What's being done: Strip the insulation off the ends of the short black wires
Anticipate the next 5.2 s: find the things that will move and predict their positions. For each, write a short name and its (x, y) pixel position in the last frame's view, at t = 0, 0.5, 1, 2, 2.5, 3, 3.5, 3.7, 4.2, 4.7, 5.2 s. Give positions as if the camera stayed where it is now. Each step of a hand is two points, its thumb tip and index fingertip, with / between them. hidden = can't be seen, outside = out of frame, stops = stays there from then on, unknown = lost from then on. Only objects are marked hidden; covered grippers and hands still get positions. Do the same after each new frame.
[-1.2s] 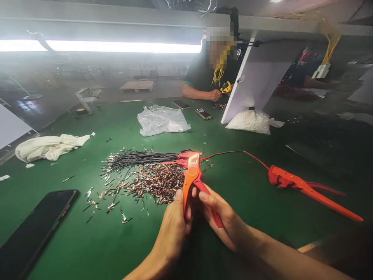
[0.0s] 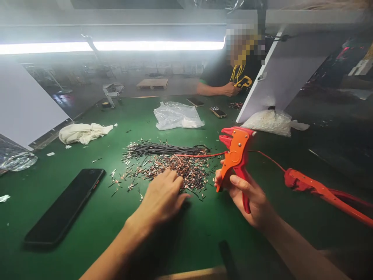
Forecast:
orange and red wire stripper: (234, 159) (232, 158) (219, 177) (222, 178) (226, 175) (233, 167) (223, 174) (227, 170) (225, 180) (231, 179) (225, 181)
short black wire: hidden (186, 190) (178, 149) (202, 213) (190, 183) (179, 164) (190, 169) (194, 171) (206, 177) (210, 179) hidden
left hand: (182, 191)/(179, 189) (176, 186)/(177, 190) (173, 141)/(165, 148) (200, 199)/(210, 199) (190, 182)/(192, 186) (191, 165)/(185, 172) (195, 176)/(194, 175) (183, 176)/(189, 182) (199, 182)/(208, 181) (203, 188)/(211, 185) (201, 188)/(210, 189)
right hand: (231, 175)/(224, 165) (228, 178)/(220, 169) (221, 208)/(203, 194) (223, 202)/(209, 194) (226, 200)/(213, 193) (236, 187)/(212, 169) (227, 194)/(205, 175) (227, 191)/(206, 174) (237, 193)/(217, 202) (240, 197)/(228, 210) (231, 187)/(220, 210)

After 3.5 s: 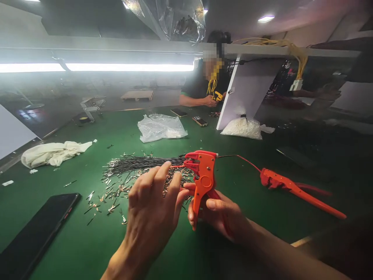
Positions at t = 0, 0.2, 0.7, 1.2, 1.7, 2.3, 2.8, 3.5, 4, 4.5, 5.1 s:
orange and red wire stripper: (205, 183) (208, 179) (207, 189) (211, 188) (207, 190) (201, 188) (196, 188) (199, 185) (193, 191) (200, 186) (200, 185)
short black wire: (173, 183) (177, 184) (188, 188) (194, 189) hidden hidden hidden hidden (182, 200) (157, 181) (168, 186)
left hand: (178, 189)/(176, 188) (167, 190)/(174, 195) (182, 194)/(190, 192) (187, 200)/(195, 196) (187, 200)/(195, 200) (186, 197)/(192, 200) (179, 198)/(185, 201) (181, 191)/(180, 186) (182, 196)/(188, 196) (170, 179)/(167, 185) (178, 179)/(172, 190)
right hand: (208, 203)/(188, 186) (209, 200)/(190, 185) (217, 201)/(201, 212) (221, 204)/(210, 219) (213, 195)/(204, 221) (207, 183)/(202, 214) (201, 187)/(194, 214) (205, 200)/(194, 212) (199, 211)/(190, 221) (209, 211)/(193, 211) (209, 214)/(194, 210)

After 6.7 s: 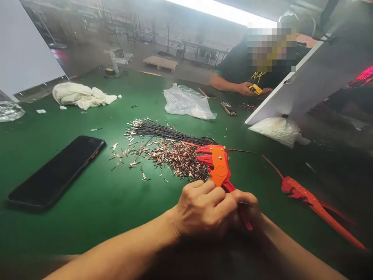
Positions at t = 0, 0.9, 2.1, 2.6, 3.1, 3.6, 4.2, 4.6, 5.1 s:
orange and red wire stripper: hidden (230, 174) (226, 184) (228, 188) (231, 186) (231, 189) (230, 186) (232, 188) (234, 187)
short black wire: (238, 202) (205, 137) (200, 160) (200, 164) (201, 164) (202, 165) (200, 162) hidden hidden
left hand: (235, 207)/(231, 208) (195, 145)/(204, 141) (184, 159)/(200, 158) (186, 163)/(202, 163) (189, 165)/(202, 163) (195, 165)/(203, 166) (187, 162)/(199, 162) (192, 169)/(203, 166) (190, 168)/(204, 163)

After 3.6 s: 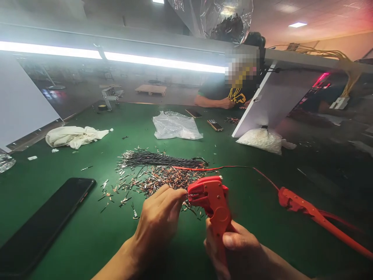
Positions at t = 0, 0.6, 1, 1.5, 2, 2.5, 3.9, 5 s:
left hand: (181, 196)/(188, 196) (173, 194)/(183, 193) (176, 203)/(187, 197) (175, 201)/(187, 194) (182, 196)/(188, 200) (177, 196)/(184, 196) (177, 208)/(186, 197) (181, 199)/(186, 204)
right hand: (223, 236)/(215, 245) (223, 234)/(214, 243) (222, 233)/(214, 240) (227, 233)/(217, 233) (224, 232)/(217, 239) (225, 236)/(215, 241) (225, 234)/(217, 231) (224, 232)/(215, 243)

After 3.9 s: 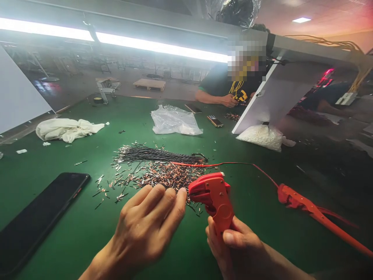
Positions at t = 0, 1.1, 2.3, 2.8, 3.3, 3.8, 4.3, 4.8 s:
left hand: (176, 206)/(186, 195) (180, 196)/(185, 202) (171, 195)/(177, 196) (172, 201)/(178, 197) (181, 209)/(183, 205) (184, 214)/(187, 209) (182, 207)/(184, 205) (178, 200)/(184, 196)
right hand: (225, 233)/(216, 229) (224, 230)/(214, 241) (224, 230)/(211, 242) (225, 230)/(211, 243) (225, 231)/(211, 244) (225, 233)/(214, 240) (225, 237)/(218, 239) (227, 238)/(216, 234)

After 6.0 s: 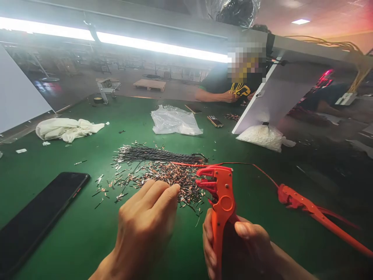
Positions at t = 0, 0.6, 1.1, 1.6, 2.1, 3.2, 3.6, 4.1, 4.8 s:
orange and red wire stripper: (225, 205) (220, 213) (221, 215) (221, 216) (226, 216) (256, 175) (212, 198) (209, 199) (203, 200)
left hand: (173, 193)/(180, 193) (169, 194)/(179, 191) (169, 198)/(182, 193) (172, 199)/(182, 195) (174, 199)/(183, 193) (171, 190)/(173, 190) (171, 190)/(176, 197) (165, 193)/(168, 203) (164, 211)/(164, 215)
right hand: (237, 226)/(211, 239) (232, 241)/(206, 246) (232, 244)/(210, 244) (231, 248)/(212, 243) (226, 234)/(217, 237) (237, 190)/(236, 182) (207, 208)/(216, 194) (204, 208)/(210, 187) (179, 192)/(175, 195)

